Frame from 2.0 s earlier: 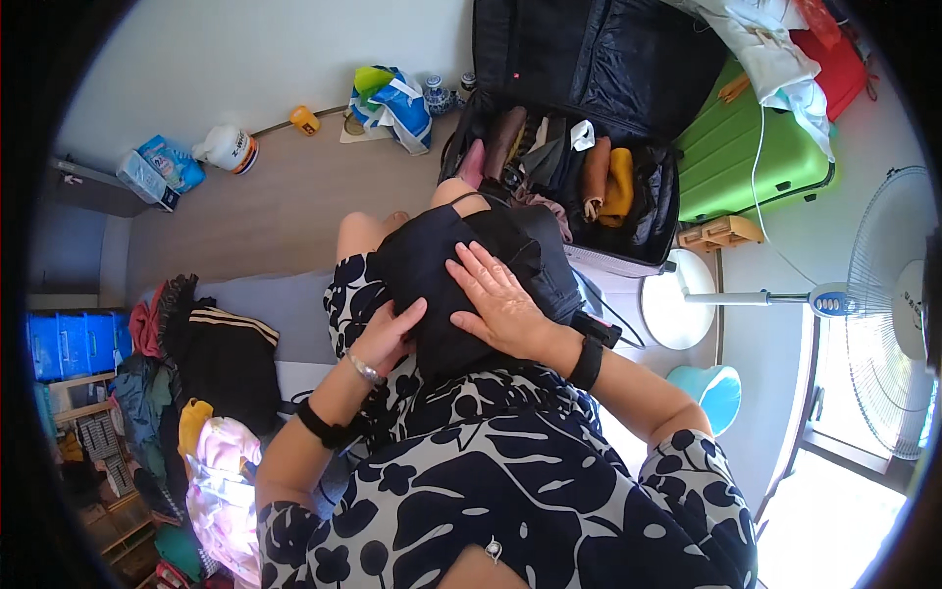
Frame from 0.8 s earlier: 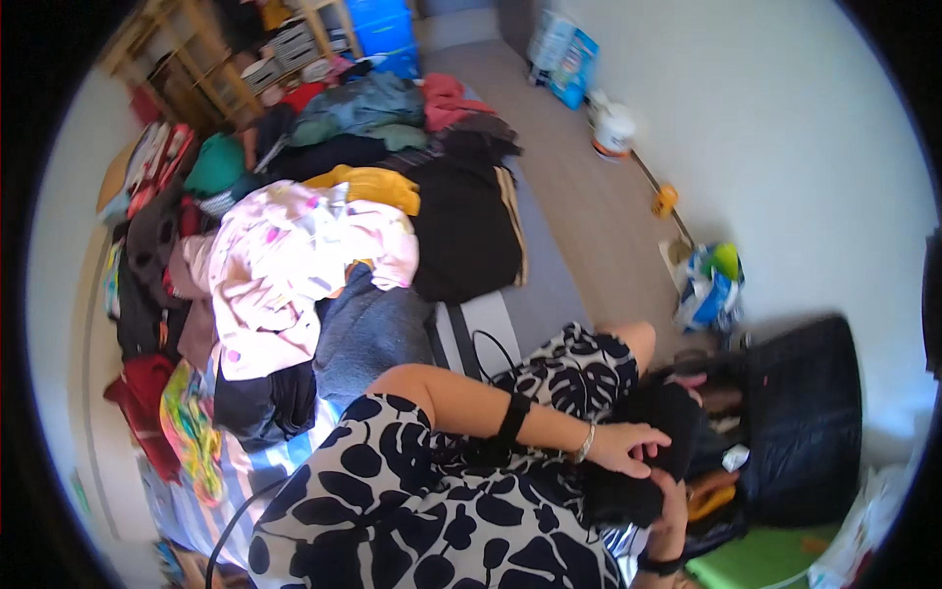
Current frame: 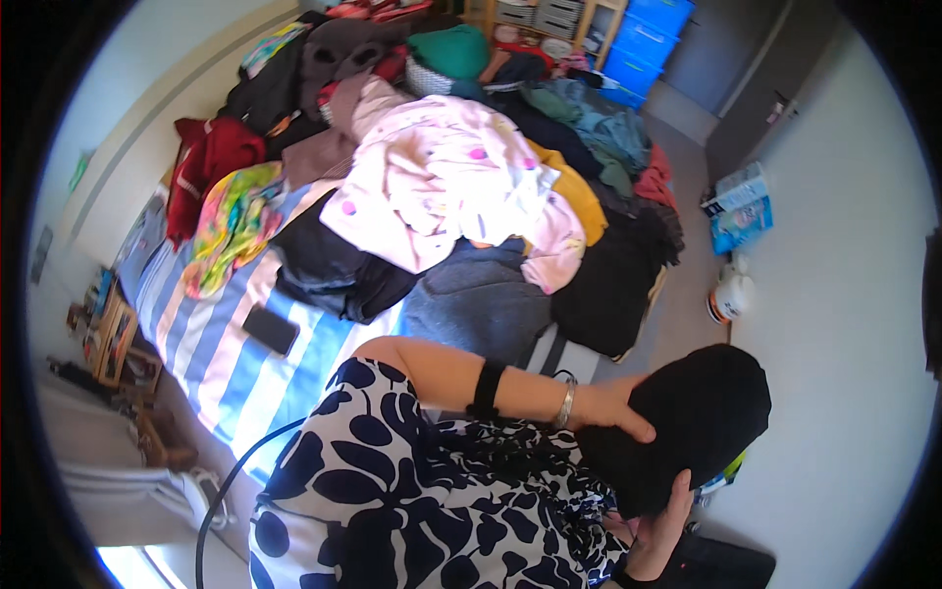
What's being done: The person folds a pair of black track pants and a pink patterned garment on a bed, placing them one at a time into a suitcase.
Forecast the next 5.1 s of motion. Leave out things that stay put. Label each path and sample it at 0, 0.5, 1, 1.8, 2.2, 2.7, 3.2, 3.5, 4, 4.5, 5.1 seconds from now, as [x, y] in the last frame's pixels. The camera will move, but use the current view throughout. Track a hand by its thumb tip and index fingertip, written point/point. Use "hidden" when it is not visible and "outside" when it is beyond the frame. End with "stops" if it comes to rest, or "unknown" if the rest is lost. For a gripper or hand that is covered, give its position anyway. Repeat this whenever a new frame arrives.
folded plain black garment: [684, 423] [264, 182] [183, 244] [223, 293] [242, 305] [242, 305] hidden hidden hidden hidden hidden
black track pants with cream stripes: [611, 290] [611, 290] [611, 290] [611, 290] [611, 290] [631, 275] [773, 386] [708, 440] [656, 514] [595, 500] [629, 525]
left hand: [654, 437]/[676, 389] [322, 181]/[307, 163] [203, 250]/[183, 254] [247, 282]/[221, 316] [511, 278]/[529, 244] [618, 283]/[623, 269] [788, 309]/[803, 301] [758, 386]/[781, 372] [653, 363]/[673, 363] [660, 419]/[668, 421] [637, 564]/[643, 558]
right hand: [687, 469]/[689, 443] [659, 450]/[670, 424] [656, 450]/[660, 430] [631, 476]/[631, 460] [626, 488]/[629, 473] [635, 525]/[638, 515] [689, 487]/[668, 461] [682, 512]/[676, 484] outside/[677, 588] outside/[604, 584] [614, 587]/[620, 583]

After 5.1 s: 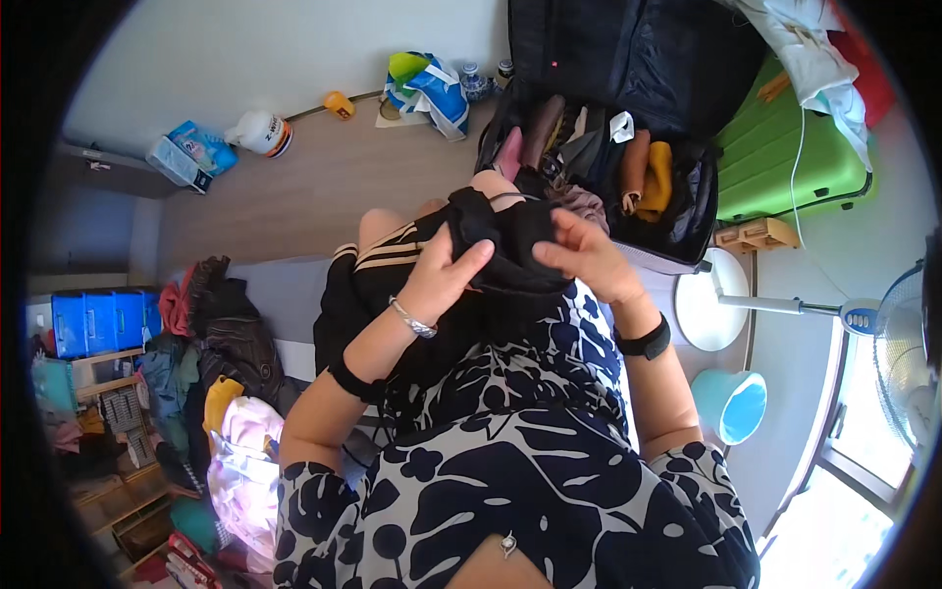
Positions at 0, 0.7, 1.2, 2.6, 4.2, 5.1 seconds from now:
black track pants with cream stripes: [434, 280] [439, 282] [427, 282] [436, 274] outside [334, 55]
left hand: [489, 238]/[488, 216] [411, 227]/[407, 215] [342, 228]/[352, 226] [589, 317]/[606, 253] [202, 47]/[209, 18] unknown
right hand: [539, 248]/[536, 233] [564, 215]/[561, 197] [569, 201]/[561, 187] [550, 213]/[579, 174] unknown

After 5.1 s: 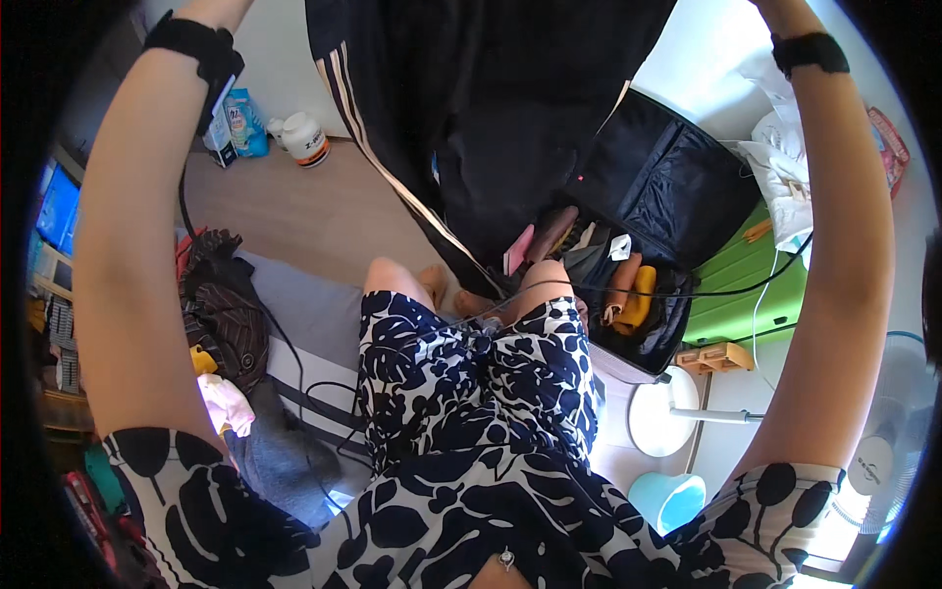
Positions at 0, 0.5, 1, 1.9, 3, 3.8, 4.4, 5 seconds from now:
black track pants with cream stripes: [478, 103] [476, 84] [473, 64] [451, 33] [367, 71] [559, 112] [513, 72] [468, 42]

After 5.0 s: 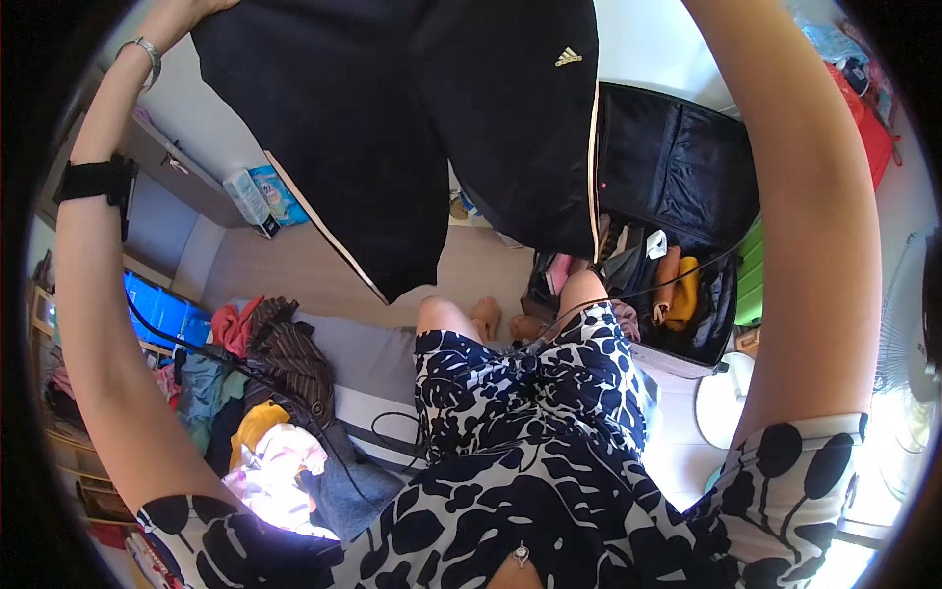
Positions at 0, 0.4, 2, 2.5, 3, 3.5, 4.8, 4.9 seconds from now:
black track pants with cream stripes: [427, 103] [408, 126] [430, 116] [428, 131] [427, 150] [425, 174] [427, 209] [428, 203]
left hand: outside [220, 22]/outside [251, 30]/[250, 4] unknown

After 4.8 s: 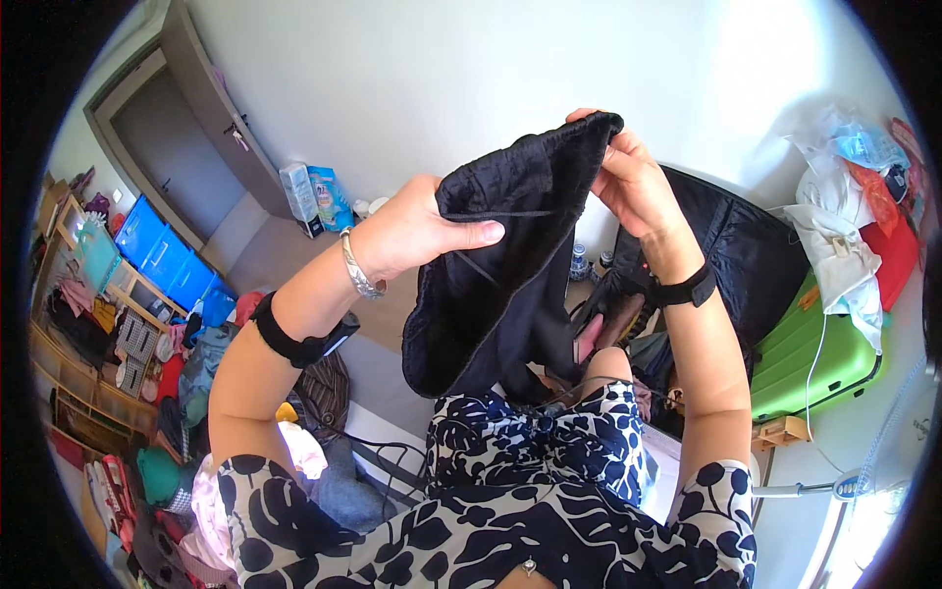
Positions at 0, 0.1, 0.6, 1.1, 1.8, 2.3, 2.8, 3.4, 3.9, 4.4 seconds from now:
black track pants with cream stripes: [500, 272] [502, 267] [552, 227] [515, 238] [533, 228] [505, 195] [520, 201] [523, 204] [515, 206] [528, 210]
left hand: [501, 227]/[508, 202] [497, 230]/[503, 203] [480, 240]/[506, 207] [525, 284]/[537, 270] [485, 324]/[470, 284] [359, 111]/[366, 98] [415, 114]/[424, 112] [527, 49]/[528, 54] [469, 182]/[430, 137] [465, 226]/[474, 221]
right hand: [589, 136]/[568, 111] [587, 128]/[565, 105] [555, 86]/[534, 75] [526, 100]/[499, 85] [554, 73]/[540, 71] [603, 106]/[602, 97] [598, 97]/[595, 109] [489, 96]/[516, 59] [524, 54]/[521, 33] [534, 22]/[534, 2]

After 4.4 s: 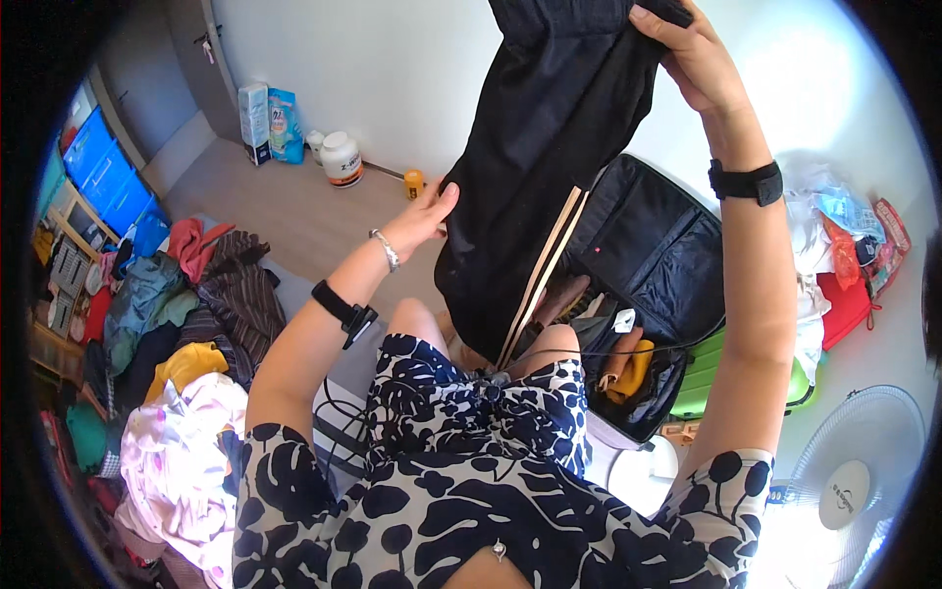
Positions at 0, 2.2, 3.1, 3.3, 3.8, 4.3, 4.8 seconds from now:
black track pants with cream stripes: [537, 177] [506, 159] [435, 351] [440, 313] [489, 209] [536, 208] [623, 208]
left hand: [452, 176]/[456, 173] [305, 195]/[311, 172] [471, 361]/[472, 329] [482, 327]/[486, 296] [497, 165]/[500, 140] [567, 147]/[565, 122] [685, 101]/[674, 77]

